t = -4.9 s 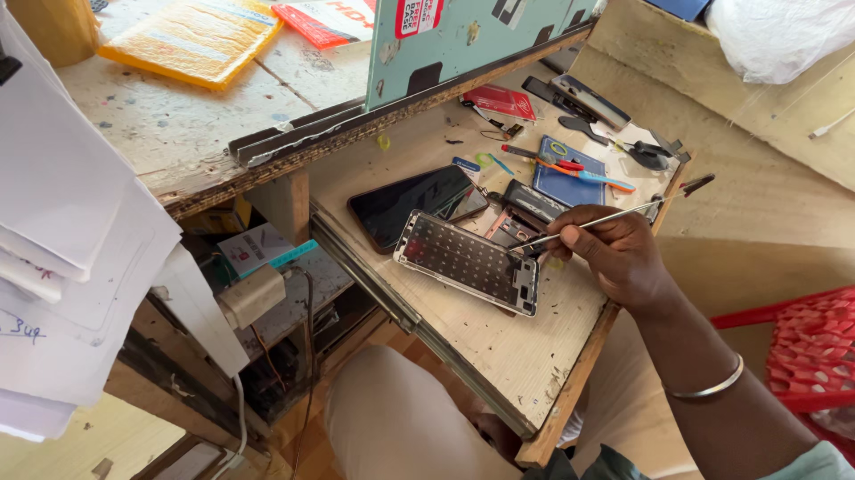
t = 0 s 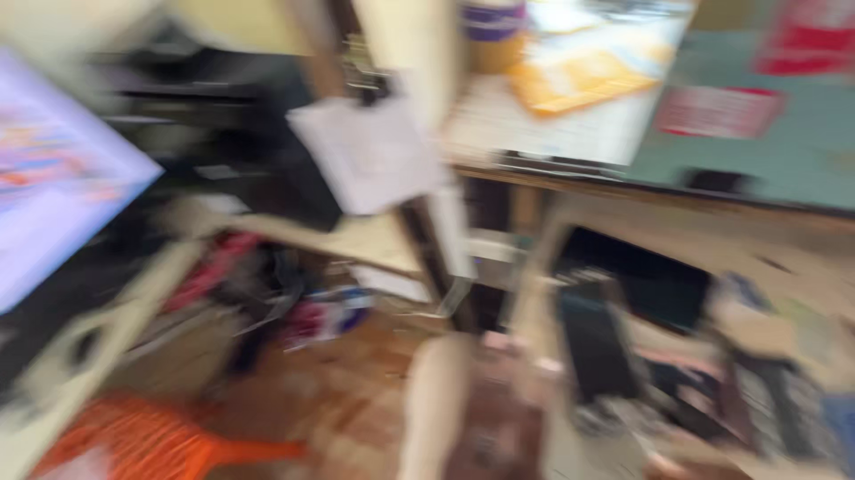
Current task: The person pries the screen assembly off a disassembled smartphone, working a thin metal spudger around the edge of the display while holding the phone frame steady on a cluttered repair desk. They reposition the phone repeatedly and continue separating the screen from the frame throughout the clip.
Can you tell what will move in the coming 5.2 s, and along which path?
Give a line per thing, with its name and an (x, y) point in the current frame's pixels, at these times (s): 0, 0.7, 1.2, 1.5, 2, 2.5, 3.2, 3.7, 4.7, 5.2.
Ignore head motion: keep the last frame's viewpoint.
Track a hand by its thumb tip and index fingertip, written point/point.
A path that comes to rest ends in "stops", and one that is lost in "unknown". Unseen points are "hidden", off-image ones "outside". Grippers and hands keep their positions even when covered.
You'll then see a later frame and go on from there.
phone screen assembly with silver frame: (593, 347) (594, 336) (572, 309) (616, 318) (553, 259) (550, 279) (562, 282) (561, 280) (558, 276) (573, 274)
thin metal spudger: hidden (725, 332) (807, 395) (766, 389) (768, 353) (755, 454) (752, 420) (745, 421) (749, 415) (755, 413)
left hand: (587, 444)/(543, 367) (610, 316)/(516, 244) (551, 268)/(560, 259) (587, 275)/(588, 257) (571, 277)/(588, 240) (537, 273)/(582, 252) (538, 270)/(592, 255) (534, 269)/(591, 252) (525, 268)/(590, 251) (532, 262)/(605, 256)

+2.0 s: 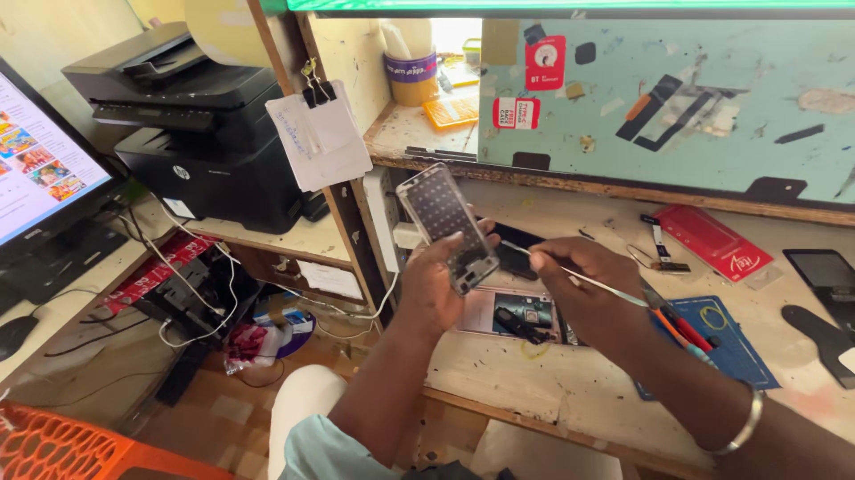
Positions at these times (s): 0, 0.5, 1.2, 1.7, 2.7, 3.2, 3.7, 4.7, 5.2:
phone screen assembly with silver frame: (448, 227) (442, 235) (448, 234) (448, 234) (446, 231) (457, 231) (463, 235) (466, 237) (469, 240)
thin metal spudger: (577, 275) (566, 334) (569, 318) (565, 320) (566, 313) (567, 309) (565, 318) (562, 318) (572, 314)
left hand: (458, 236)/(472, 215) (430, 226)/(465, 218) (429, 221)/(469, 217) (427, 220)/(470, 217) (420, 219)/(470, 217) (426, 216)/(480, 221) (423, 214)/(486, 224) (425, 213)/(493, 230) (424, 216)/(492, 234)
right hand: (533, 269)/(533, 257) (521, 329)/(517, 315) (529, 312)/(526, 300) (530, 312)/(524, 300) (525, 313)/(519, 301) (530, 318)/(520, 302) (526, 322)/(516, 306) stops

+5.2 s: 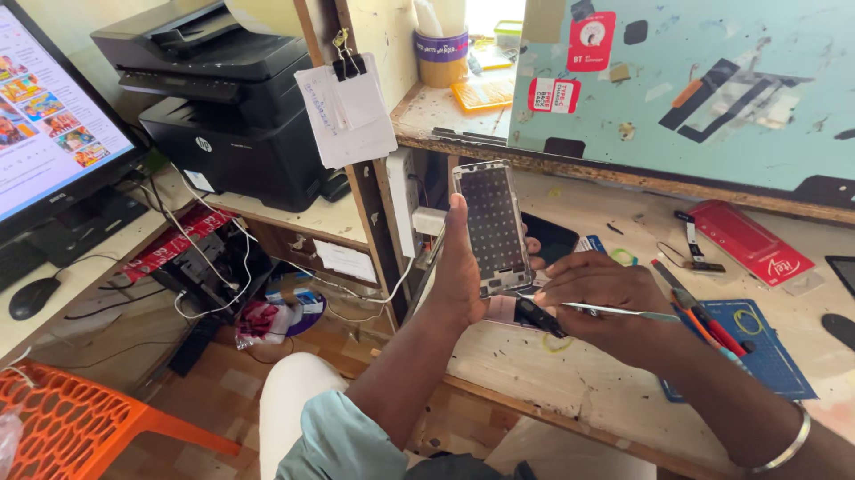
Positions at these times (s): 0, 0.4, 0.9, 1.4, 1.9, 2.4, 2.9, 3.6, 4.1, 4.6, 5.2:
phone screen assembly with silver frame: (493, 227) (491, 227) (491, 227) (487, 226) (492, 230) (489, 227) (486, 225) (496, 254) (459, 219) (499, 236) (607, 196)
thin metal spudger: (597, 308) (589, 316) (592, 313) (578, 322) (592, 315) (585, 313) (582, 314) (599, 368) (612, 356) (690, 338) (758, 278)
left hand: (449, 199)/(516, 222) (447, 199)/(516, 224) (446, 201)/(515, 224) (442, 199)/(511, 223) (447, 201)/(514, 224) (445, 198)/(512, 220) (443, 197)/(511, 219) (454, 228)/(519, 247) (407, 204)/(478, 208) (456, 212)/(520, 227) (564, 164)/(631, 181)
right hand: (547, 316)/(535, 301) (544, 319)/(535, 305) (546, 320)/(534, 305) (544, 319)/(532, 307) (547, 321)/(535, 306) (548, 320)/(535, 304) (548, 320)/(535, 304) (572, 359)/(555, 339) (578, 346)/(567, 326) (657, 339)/(647, 316) (725, 286)/(708, 265)

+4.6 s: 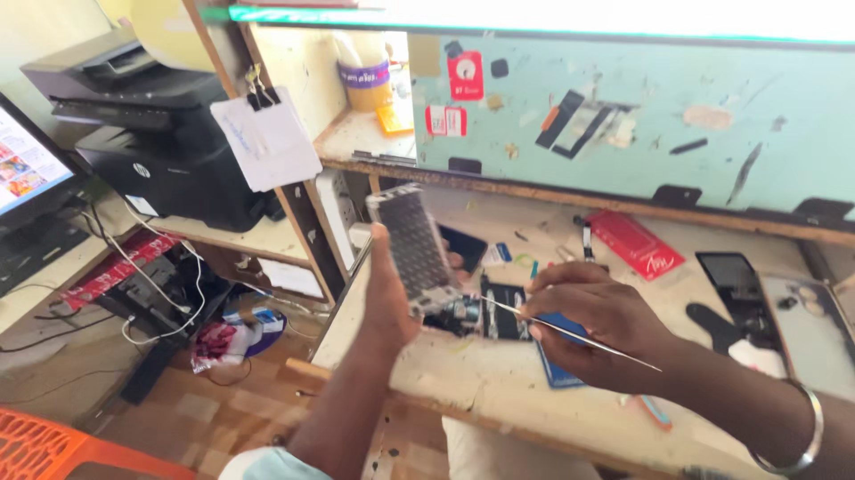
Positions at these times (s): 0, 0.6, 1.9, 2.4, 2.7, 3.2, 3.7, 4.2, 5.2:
phone screen assembly with silver frame: (414, 248) (506, 208) (512, 231) (510, 230) (513, 233) (520, 236) (506, 248) (514, 242) (530, 327)
thin metal spudger: (564, 331) (626, 275) (639, 310) (633, 304) (624, 302) (633, 313) (635, 318) (639, 319) (642, 284)
left hand: (371, 228)/(435, 239) (466, 181)/(527, 193) (476, 208)/(532, 219) (473, 208)/(527, 215) (471, 207)/(530, 216) (481, 210)/(537, 220) (458, 224)/(530, 236) (469, 215)/(536, 225) (548, 273)/(546, 265)
right hand: (540, 333)/(528, 314) (603, 283)/(585, 266) (611, 314)/(587, 297) (607, 312)/(588, 295) (602, 313)/(581, 296) (601, 315)/(581, 298) (601, 319)/(586, 308) (606, 319)/(588, 308) (613, 285)/(598, 265)

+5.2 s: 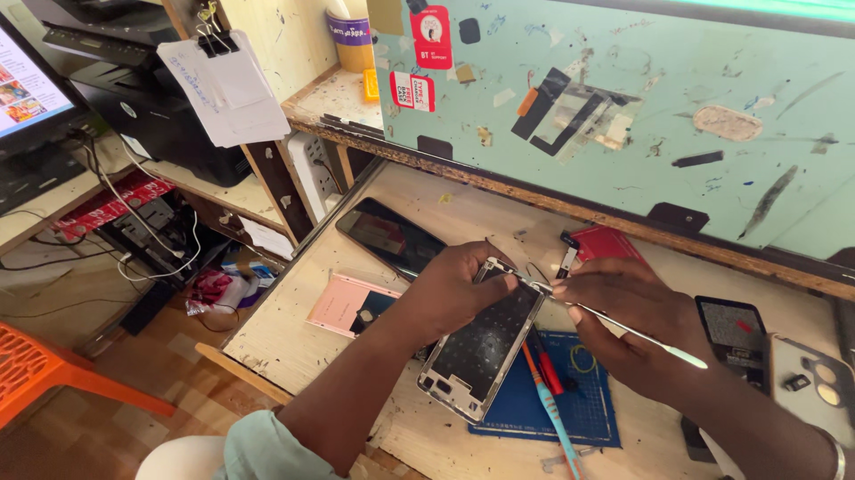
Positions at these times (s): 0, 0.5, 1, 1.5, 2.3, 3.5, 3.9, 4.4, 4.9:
thin metal spudger: (609, 319) (608, 324) (609, 322) (613, 320) (607, 321) (618, 321) (622, 323) (629, 312) (635, 301)

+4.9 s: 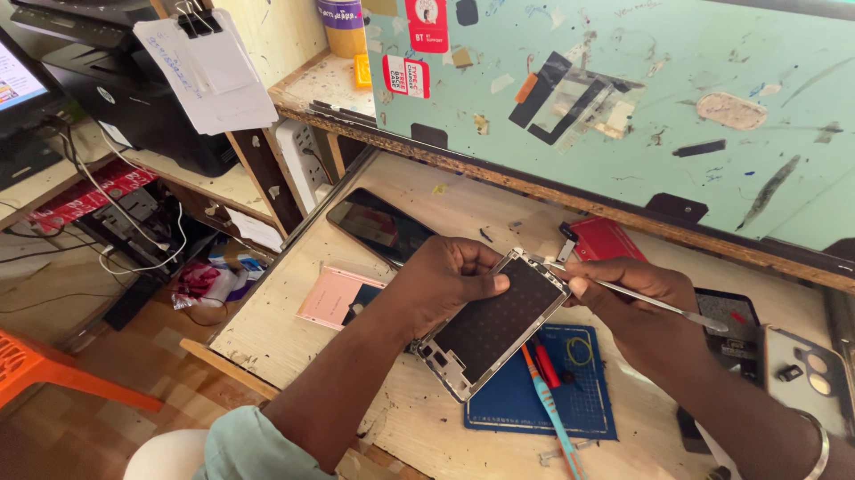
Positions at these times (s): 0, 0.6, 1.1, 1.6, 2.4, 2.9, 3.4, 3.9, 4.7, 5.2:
phone screen assembly with silver frame: (493, 324) (495, 323) (512, 317) (512, 318) (494, 322) (497, 322) (502, 326) (499, 326) (494, 325) (498, 357)
thin metal spudger: (631, 293) (621, 283) (634, 279) (620, 275) (628, 303) (625, 279) (646, 269) (645, 276) (650, 259) (610, 321)
left hand: (504, 287)/(512, 272) (508, 285)/(509, 274) (520, 281)/(526, 270) (523, 286)/(525, 273) (511, 284)/(513, 273) (513, 284)/(518, 275) (519, 287)/(522, 279) (516, 287)/(518, 279) (512, 285)/(511, 278) (523, 326)/(526, 314)
right hand: (580, 289)/(567, 274) (584, 288)/(576, 273) (598, 276)/(586, 266) (588, 270)/(574, 262) (574, 286)/(575, 273) (594, 272)/(594, 268) (599, 267)/(595, 263) (588, 270)/(589, 263) (610, 253)/(599, 251) (553, 302)/(552, 288)

